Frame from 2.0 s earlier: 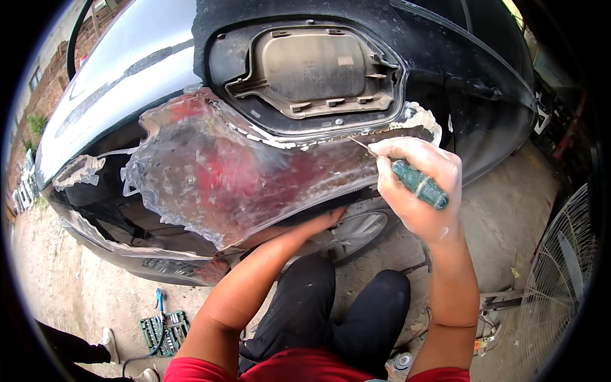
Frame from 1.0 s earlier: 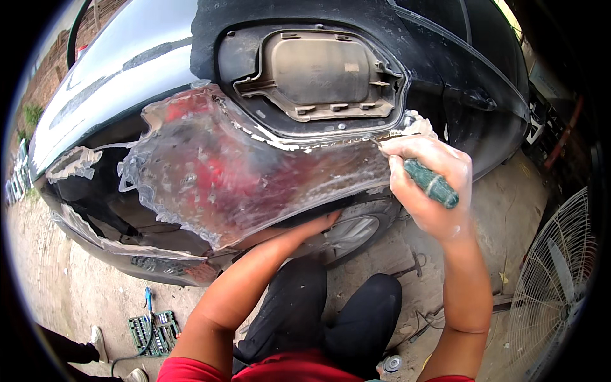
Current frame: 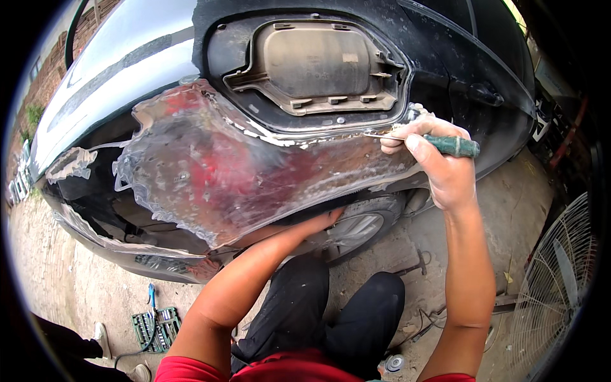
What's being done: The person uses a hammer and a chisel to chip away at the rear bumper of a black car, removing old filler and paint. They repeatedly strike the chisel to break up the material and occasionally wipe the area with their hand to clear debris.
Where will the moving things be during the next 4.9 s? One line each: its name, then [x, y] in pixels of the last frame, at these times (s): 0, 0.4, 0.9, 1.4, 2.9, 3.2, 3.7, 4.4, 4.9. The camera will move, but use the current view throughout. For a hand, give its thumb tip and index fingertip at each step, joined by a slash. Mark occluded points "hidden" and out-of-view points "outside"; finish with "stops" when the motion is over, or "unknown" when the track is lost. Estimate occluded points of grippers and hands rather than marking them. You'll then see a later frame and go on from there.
green-handled screwdriver used as a chisel: [432, 143] [436, 144] [431, 143] [433, 134] [445, 169] [431, 164] [405, 169] stops
left hand: [317, 188]/[331, 178] [316, 188]/[328, 178] [338, 205]/[330, 182] [345, 207]/[340, 185] [334, 197]/[330, 171] [346, 207]/[339, 183] [346, 204]/[340, 180] stops
right hand: [411, 141]/[397, 139] [416, 139]/[401, 137] [410, 139]/[395, 133] [413, 133]/[397, 133] [418, 152]/[411, 140] [403, 152]/[391, 147] [386, 152]/[385, 150] stops

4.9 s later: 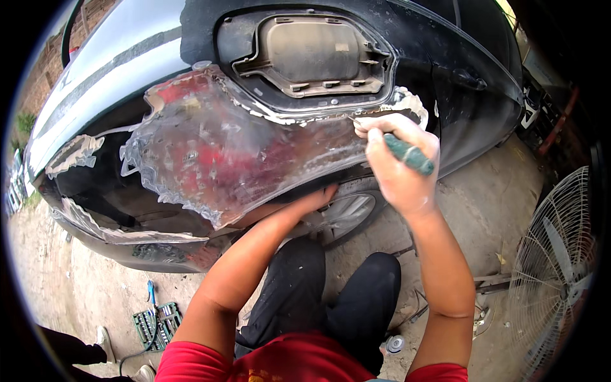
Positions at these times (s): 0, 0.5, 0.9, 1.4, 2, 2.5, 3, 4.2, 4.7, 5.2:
green-handled screwdriver used as a chisel: [395, 146] [411, 141] [411, 152] [408, 161] [411, 149] [412, 131] [437, 159] [358, 239] [327, 245] [356, 257]
right hand: [379, 130]/[375, 127] [387, 126]/[377, 124] [393, 133]/[380, 128] [395, 141]/[384, 131] [390, 134]/[382, 126] [384, 122]/[383, 125] [409, 145]/[389, 146] [353, 248]/[343, 229] [320, 266]/[335, 253] [348, 257]/[349, 257]

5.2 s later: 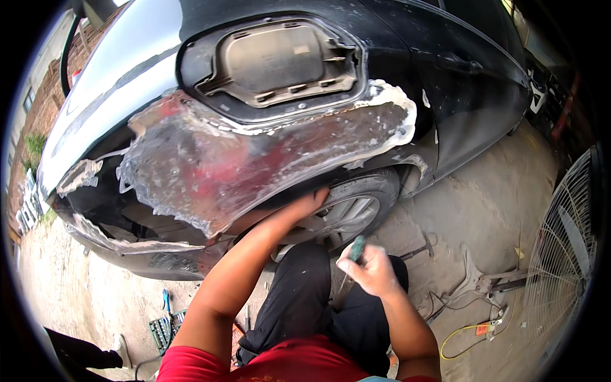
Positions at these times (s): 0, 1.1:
green-handled screwdriver used as a chisel: [351, 262] [376, 104]
right hand: [342, 262]/[344, 261] [436, 64]/[411, 91]

